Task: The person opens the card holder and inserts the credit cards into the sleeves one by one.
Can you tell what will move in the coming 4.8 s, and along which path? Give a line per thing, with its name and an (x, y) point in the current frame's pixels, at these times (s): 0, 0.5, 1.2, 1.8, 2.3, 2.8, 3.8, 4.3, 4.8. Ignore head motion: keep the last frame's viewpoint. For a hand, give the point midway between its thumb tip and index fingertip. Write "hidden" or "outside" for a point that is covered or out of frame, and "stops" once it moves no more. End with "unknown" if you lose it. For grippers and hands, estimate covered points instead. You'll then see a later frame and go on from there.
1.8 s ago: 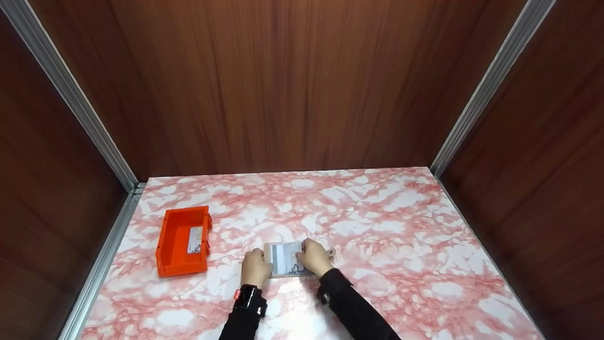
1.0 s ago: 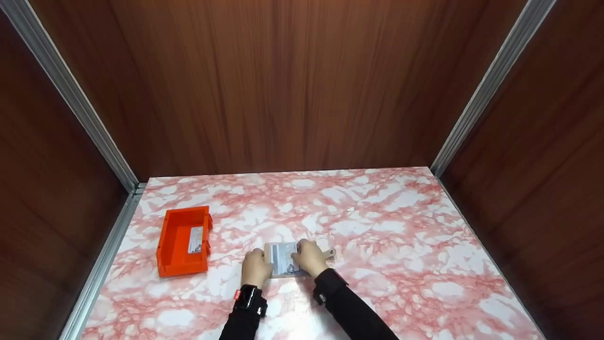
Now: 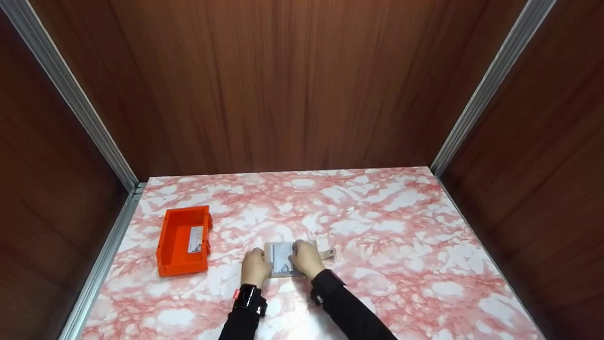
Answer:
right hand: (297, 249) (296, 249) (295, 249) (298, 248) (310, 249) (320, 253) stops

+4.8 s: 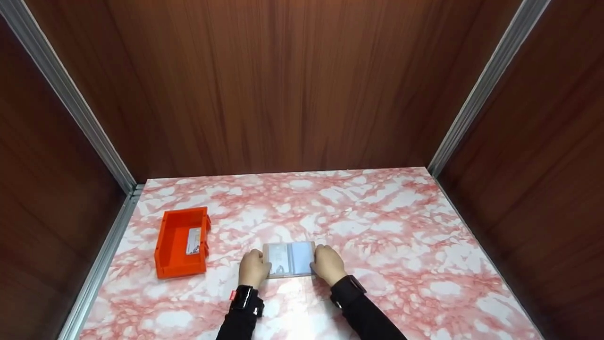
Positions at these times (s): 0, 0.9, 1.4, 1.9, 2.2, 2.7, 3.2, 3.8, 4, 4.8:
left hand: (269, 257) (250, 242) (235, 231) (219, 226) (207, 224) (192, 227) (192, 234) (193, 242) stops

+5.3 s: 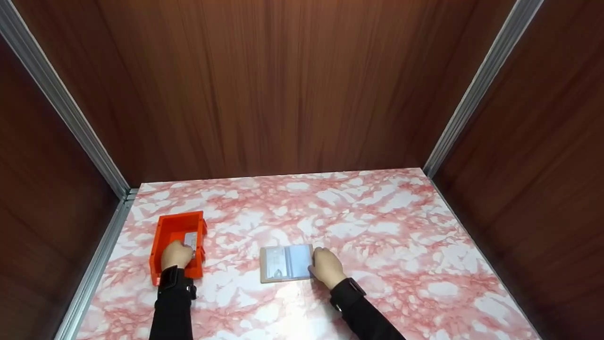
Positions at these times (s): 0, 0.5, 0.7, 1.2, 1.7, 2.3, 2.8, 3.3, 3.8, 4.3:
pale grey credit card: (191, 242) (191, 241) (191, 241) (191, 241) (191, 239) (192, 236) (192, 237) (189, 238) (183, 233) (185, 225)
left hand: (193, 249) (191, 248) (191, 247) (191, 249) (191, 246) (192, 238) (194, 240) (187, 241) (181, 234) (183, 226)

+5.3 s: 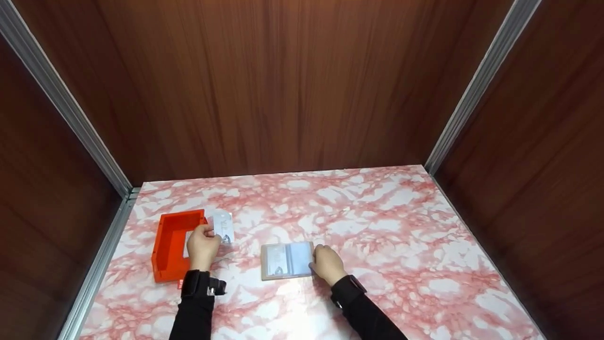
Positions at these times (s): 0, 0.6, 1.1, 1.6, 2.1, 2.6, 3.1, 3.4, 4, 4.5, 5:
pale grey credit card: (224, 229) (252, 243) (267, 250) (277, 255) (280, 257) (282, 258) (283, 258) (284, 258) (290, 258) (295, 258) (297, 258)
left hand: (219, 230) (250, 245) (263, 251) (273, 255) (277, 257) (279, 259) (279, 259) (280, 258) (286, 258) (291, 258) (294, 258)

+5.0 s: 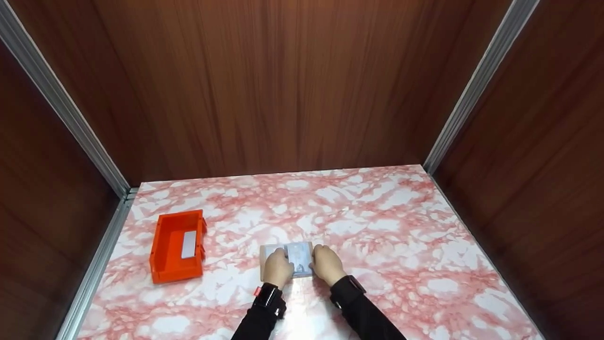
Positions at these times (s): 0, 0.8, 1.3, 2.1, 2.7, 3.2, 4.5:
left hand: (293, 258) (293, 258) (285, 251) (267, 253) stops

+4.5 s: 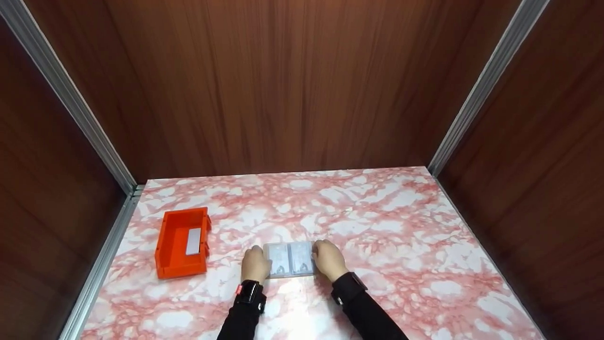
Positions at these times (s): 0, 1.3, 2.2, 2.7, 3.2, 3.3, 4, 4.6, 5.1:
right hand: (319, 250) (314, 243) (313, 245) (312, 247) (311, 248) (311, 247) (310, 247) (308, 241) (301, 235)

